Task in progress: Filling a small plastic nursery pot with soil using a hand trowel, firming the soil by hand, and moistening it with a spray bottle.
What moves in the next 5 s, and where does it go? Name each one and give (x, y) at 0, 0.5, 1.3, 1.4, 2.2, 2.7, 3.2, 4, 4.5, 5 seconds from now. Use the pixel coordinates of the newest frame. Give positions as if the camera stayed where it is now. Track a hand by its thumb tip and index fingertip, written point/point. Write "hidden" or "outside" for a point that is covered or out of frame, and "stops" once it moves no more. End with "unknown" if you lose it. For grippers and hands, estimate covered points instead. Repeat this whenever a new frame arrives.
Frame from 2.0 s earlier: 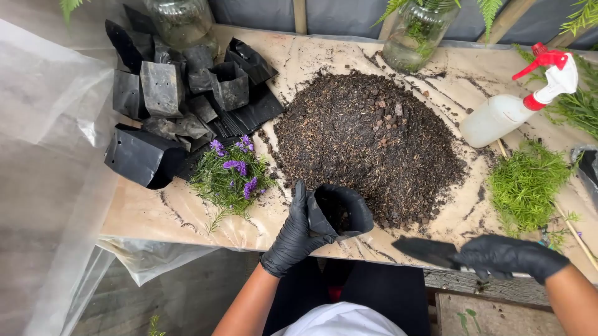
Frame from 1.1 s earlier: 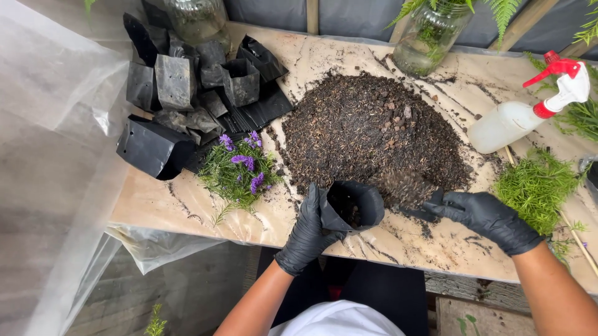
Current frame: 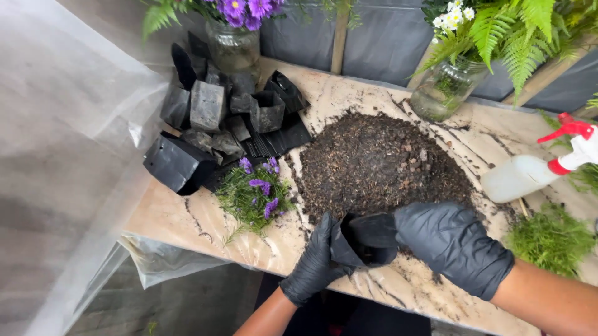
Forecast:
black hand trowel: (381, 231) (482, 258) (448, 253) (452, 254) (450, 236) (399, 235) (421, 238) (473, 204) (451, 178) (434, 174)
right hand: (414, 224)/(427, 231) (515, 276)/(508, 268) (454, 265)/(444, 247) (460, 267)/(451, 251) (469, 252)/(465, 243) (422, 243)/(423, 229) (447, 243)/(464, 248) (502, 218)/(500, 214) (466, 188)/(478, 200) (440, 184)/(423, 164)

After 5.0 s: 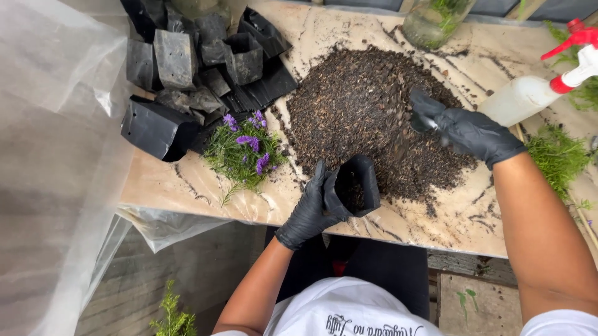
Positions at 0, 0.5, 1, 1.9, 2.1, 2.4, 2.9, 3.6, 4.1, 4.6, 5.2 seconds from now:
black hand trowel: (425, 112) (439, 115) (409, 173) (450, 75) (453, 68) (426, 66) (462, 100) (424, 112) (444, 110) (433, 138) (381, 178)
right hand: (432, 122)/(414, 102) (462, 125)/(461, 149) (468, 184)/(442, 161) (482, 73)/(492, 89) (472, 68)/(486, 81) (443, 71)/(456, 73) (487, 98)/(499, 110) (429, 116)/(432, 128) (462, 115)/(457, 121) (456, 144)/(443, 138) (392, 175)/(407, 181)

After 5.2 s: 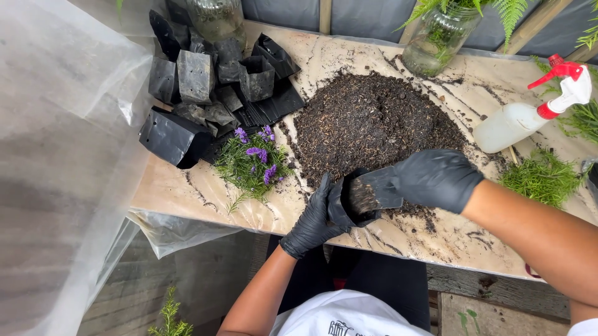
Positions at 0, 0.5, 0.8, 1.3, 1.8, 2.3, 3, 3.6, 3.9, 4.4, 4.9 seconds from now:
black hand trowel: (381, 189) (363, 195) (360, 196) (438, 168) (436, 242) (414, 207) (438, 188) (392, 193) (375, 193) (443, 207) (417, 218)
right hand: (392, 186)/(406, 193) (375, 209)/(389, 205) (370, 204)/(386, 196) (468, 183)/(480, 183) (454, 247)/(468, 262) (422, 206)/(433, 214) (454, 196)/(444, 190) (409, 198)/(420, 200) (400, 188)/(427, 197) (464, 210)/(467, 217) (436, 225)/(428, 232)

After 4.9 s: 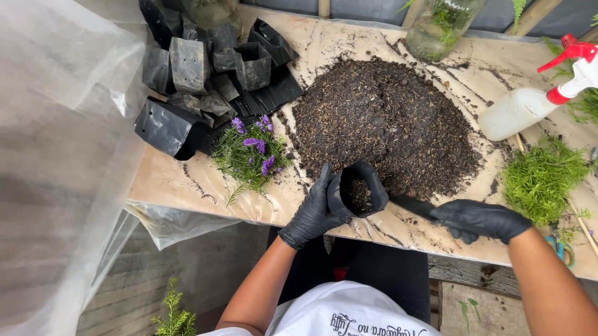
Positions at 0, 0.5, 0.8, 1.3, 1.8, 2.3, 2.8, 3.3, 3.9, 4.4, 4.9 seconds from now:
black hand trowel: (418, 207) (449, 213) (420, 195) (445, 183) (434, 226) (412, 191) (430, 180) (416, 177) (370, 178) (357, 186) (392, 159)
left hand: (352, 215)/(325, 161) (351, 216)/(325, 164) (352, 215)/(326, 163) (351, 216)/(324, 164) (351, 215)/(324, 163) (349, 216)/(324, 164) (351, 219)/(326, 166) (352, 216)/(326, 163) (358, 218)/(331, 156) (347, 219)/(322, 165) (321, 194)/(325, 175)
right hand: (437, 214)/(429, 222) (475, 220)/(473, 227) (434, 195)/(435, 203) (464, 190)/(470, 193) (455, 229)/(467, 242) (420, 190)/(430, 201) (446, 186)/(447, 192) (433, 180)/(439, 188) (376, 172)/(393, 175) (383, 182)/(405, 184) (388, 189)/(390, 156)

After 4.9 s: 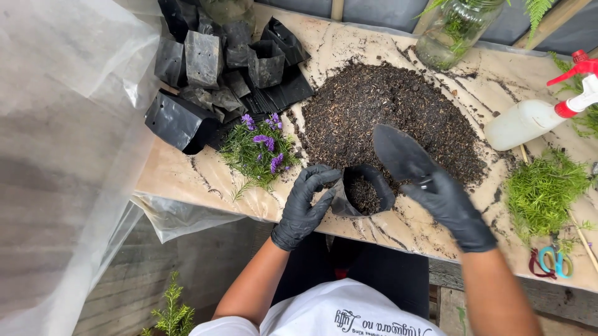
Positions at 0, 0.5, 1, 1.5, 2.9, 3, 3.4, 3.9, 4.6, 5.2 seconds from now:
black hand trowel: (405, 159) (379, 157) (389, 151) (436, 167) (388, 195) (391, 191) (458, 145) (393, 133) (410, 174) (432, 222)
black plastic nursery pot: (363, 191) (358, 195) (363, 190) (372, 201) (374, 198) (373, 196) (376, 199) (357, 191) (361, 194) (360, 196)
left hand: (332, 190)/(337, 171) (344, 190)/(338, 148) (340, 182)/(340, 145) (355, 233)/(343, 169) (358, 219)/(339, 162) (354, 218)/(338, 161) (366, 223)/(342, 162) (374, 215)/(337, 155) (364, 227)/(338, 148) (353, 220)/(322, 165)
right hand: (400, 187)/(401, 156) (370, 184)/(376, 173) (380, 180)/(386, 169) (459, 197)/(464, 175) (426, 213)/(417, 190) (433, 212)/(424, 187) (458, 194)/(455, 187) (379, 190)/(383, 178) (363, 216)/(373, 196) (460, 250)/(456, 242)

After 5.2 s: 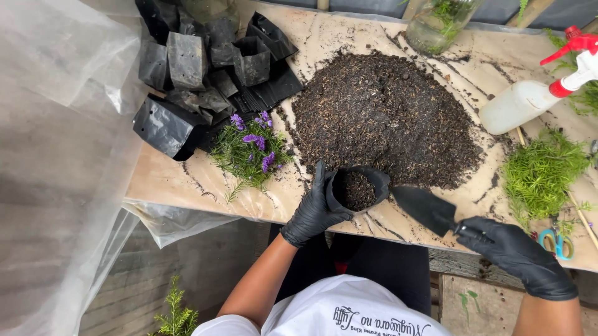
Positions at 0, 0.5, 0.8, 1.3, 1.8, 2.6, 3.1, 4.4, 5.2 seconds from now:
black hand trowel: (431, 212) (405, 192) (419, 187) (428, 183) (423, 164) (387, 177) (382, 172) (362, 203) (410, 192)
right hand: (460, 240)/(456, 232) (444, 214)/(429, 196) (433, 198)/(433, 192) (451, 205)/(453, 196) (456, 187)/(455, 169) (427, 185)/(418, 162) (415, 173)/(407, 162) (415, 195)/(427, 185) (513, 219)/(503, 198)

